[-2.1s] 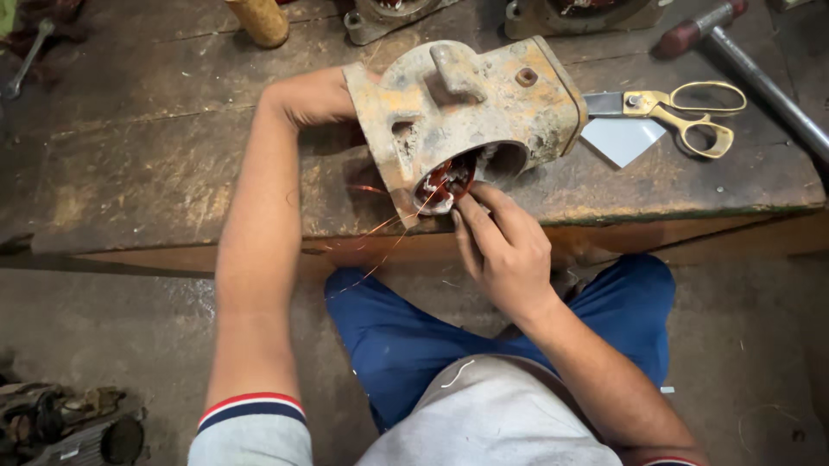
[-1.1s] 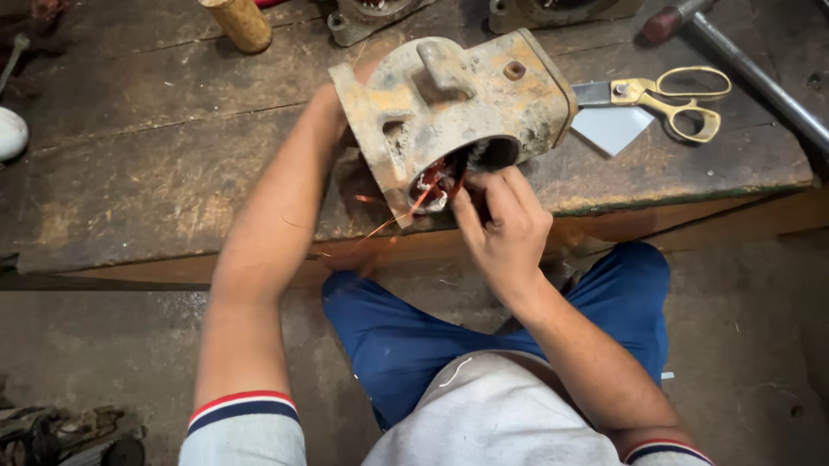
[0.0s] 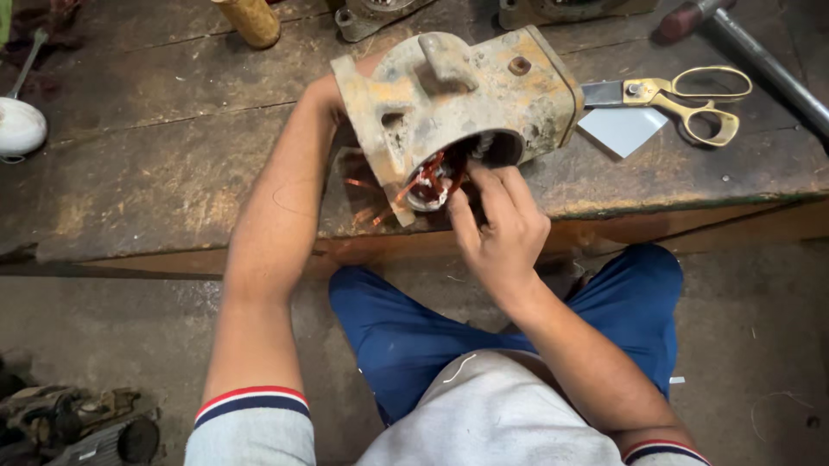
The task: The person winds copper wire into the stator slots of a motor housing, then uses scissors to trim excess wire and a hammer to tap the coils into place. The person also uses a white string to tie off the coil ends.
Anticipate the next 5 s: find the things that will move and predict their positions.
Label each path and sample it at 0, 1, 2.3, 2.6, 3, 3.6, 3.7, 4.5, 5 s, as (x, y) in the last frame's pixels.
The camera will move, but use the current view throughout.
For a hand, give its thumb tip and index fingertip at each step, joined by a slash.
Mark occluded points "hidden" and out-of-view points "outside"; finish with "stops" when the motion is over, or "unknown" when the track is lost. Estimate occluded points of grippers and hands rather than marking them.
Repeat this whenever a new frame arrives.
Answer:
right hand: (460, 189)/(471, 169) (466, 187)/(472, 176) (453, 200)/(450, 176) (463, 208)/(456, 190) (459, 212)/(459, 187) (456, 200)/(460, 186) (456, 200)/(460, 185) (453, 203)/(451, 183) (447, 203)/(445, 182)

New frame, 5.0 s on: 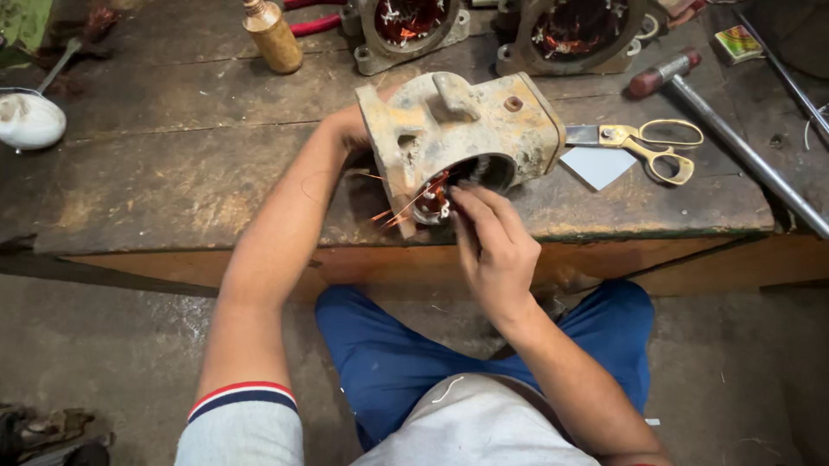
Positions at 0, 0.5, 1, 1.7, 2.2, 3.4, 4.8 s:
gold-handled scissors: (630, 140) (630, 140) (630, 140) (630, 140) (630, 140) (630, 140) (664, 204)
left hand: (427, 128)/(449, 91) (424, 125)/(447, 93) (422, 134)/(443, 104) (426, 129)/(446, 104) (423, 134)/(436, 124) (426, 139)/(446, 108) (591, 251)/(603, 194)
right hand: (457, 212)/(459, 191) (459, 213)/(456, 192) (459, 217)/(456, 197) (442, 228)/(459, 191) (452, 227)/(457, 203) (451, 227)/(464, 214) (648, 272)/(656, 260)

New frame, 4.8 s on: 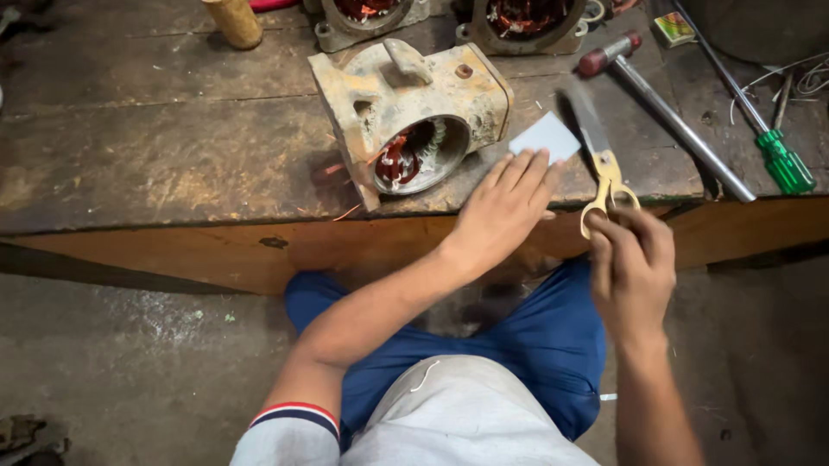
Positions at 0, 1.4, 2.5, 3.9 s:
gold-handled scissors: (605, 171) (541, 275) (572, 115) (560, 105)
white insulation paper sheet: (544, 140) (579, 203) (555, 168) (554, 140)
small white paper strip: hidden (544, 204) hidden (434, 232)
left hand: (545, 220)/(553, 165) (548, 194)/(545, 194) (536, 186)/(538, 158) (419, 257)/(403, 233)
right hand: (593, 230)/(598, 218) (513, 318)/(520, 326) (577, 137)/(579, 127) (455, 242)/(463, 240)

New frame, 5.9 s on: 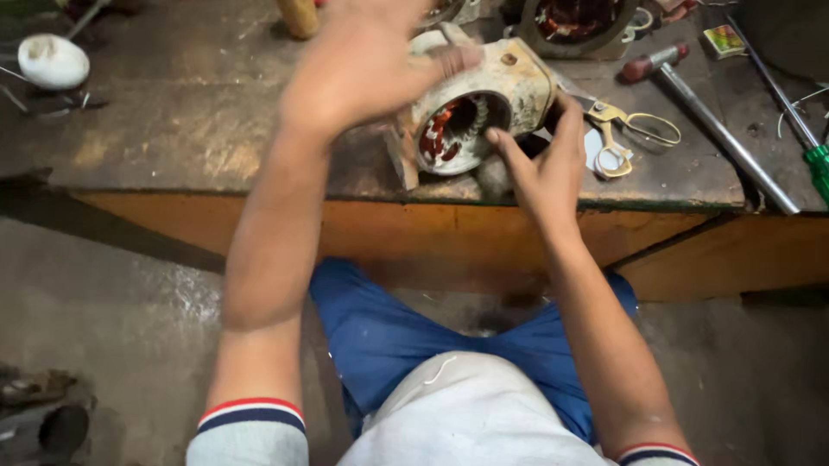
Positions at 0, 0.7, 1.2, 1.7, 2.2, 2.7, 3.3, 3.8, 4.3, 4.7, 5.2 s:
grey cast motor housing with copper windings: (469, 101) (409, 92) (436, 95) (433, 95) (431, 89) (421, 88) (431, 85) (444, 95) (443, 99) stops
left hand: (482, 83)/outside (395, 162)/(372, 144) (435, 166)/(416, 157) (430, 173)/(428, 155) (374, 95)/(372, 59) (403, 175)/(404, 170) (438, 157)/(442, 123) (422, 147)/(413, 152) (432, 166)/(421, 152) (409, 168)/(408, 141) (422, 176)/(418, 146)
right hand: (497, 137)/(552, 96) (463, 122)/(446, 87) (468, 156)/(466, 143) (465, 162)/(466, 151) (443, 179)/(489, 109) (522, 138)/(516, 109) (475, 165)/(462, 144) (454, 168)/(454, 153) (460, 171)/(456, 153) (451, 173)/(437, 154) (464, 167)/(460, 148)

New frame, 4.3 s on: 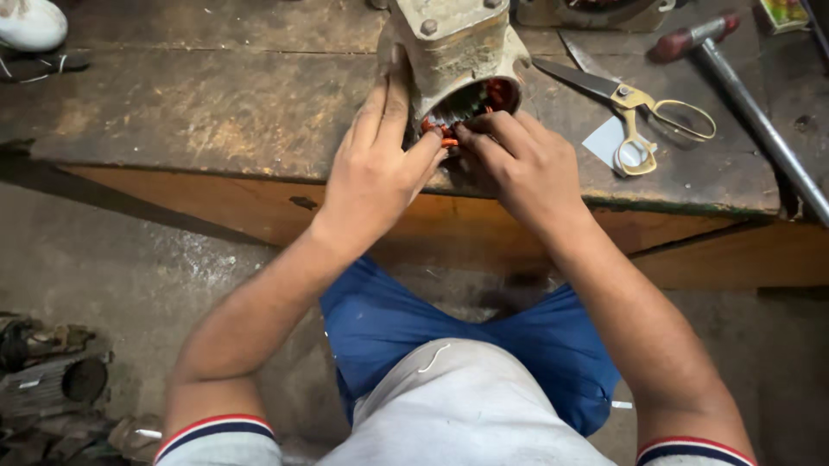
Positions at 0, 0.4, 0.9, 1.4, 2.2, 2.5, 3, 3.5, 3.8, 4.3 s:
grey cast motor housing with copper windings: (456, 70) (447, 69) (449, 70) (448, 74) (438, 59) stops
spool of white string: (30, 22) (30, 22) (30, 22) (30, 22) hidden hidden (80, 3) (424, 328) (359, 247) (440, 313)
length of white string: hidden hidden hidden hidden hidden hidden outside (239, 198) (447, 289) (326, 261)
left hand: (440, 150)/(428, 134) (414, 151)/(413, 120) (429, 160)/(424, 126) (421, 132)/(418, 138) (327, 131)/(311, 116) (80, 46)/(10, 29) (104, 15)/outside (385, 414)/(391, 319) (306, 194)/(320, 172) (344, 318)/(348, 310)
right hand: (472, 156)/(467, 136) (462, 158)/(446, 137) (476, 152)/(473, 131) (506, 142)/(504, 131) (475, 161)/(466, 122) (468, 153)/(471, 127) (472, 162)/(477, 133) (454, 318)/(411, 310) (527, 290)/(512, 297) (497, 278)/(484, 284)

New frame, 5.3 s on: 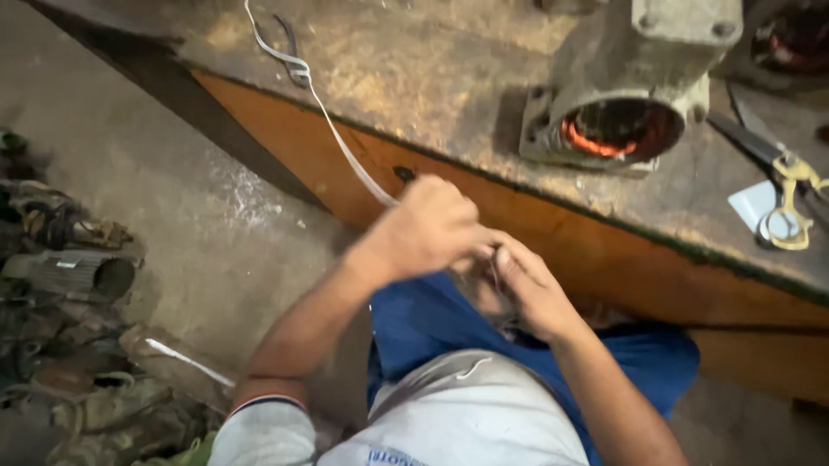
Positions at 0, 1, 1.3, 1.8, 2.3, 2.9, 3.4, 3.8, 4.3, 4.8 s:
length of white string: (363, 175) (448, 195) (477, 304) (548, 298) (628, 352) (556, 293) (599, 286) (600, 274) (587, 271) (573, 202)
dark metal cutting pliers: (285, 54) outside outside stops
left hand: (463, 244)/(462, 236) outside outside (488, 268)/(489, 264) (549, 316)/(552, 311) (578, 274)/(578, 259) (569, 189)/(582, 157) (559, 187)/(577, 154) (579, 175)/(582, 163) (568, 212)/(576, 209)
right hand: (497, 252)/(476, 234) (566, 325)/(563, 320) (570, 343)/(574, 335) (617, 337)/(615, 329) (555, 338)/(559, 298) (577, 291)/(588, 258) (656, 156)/(657, 132) (630, 152)/(627, 136) (632, 176)/(634, 146) (586, 225)/(609, 194)

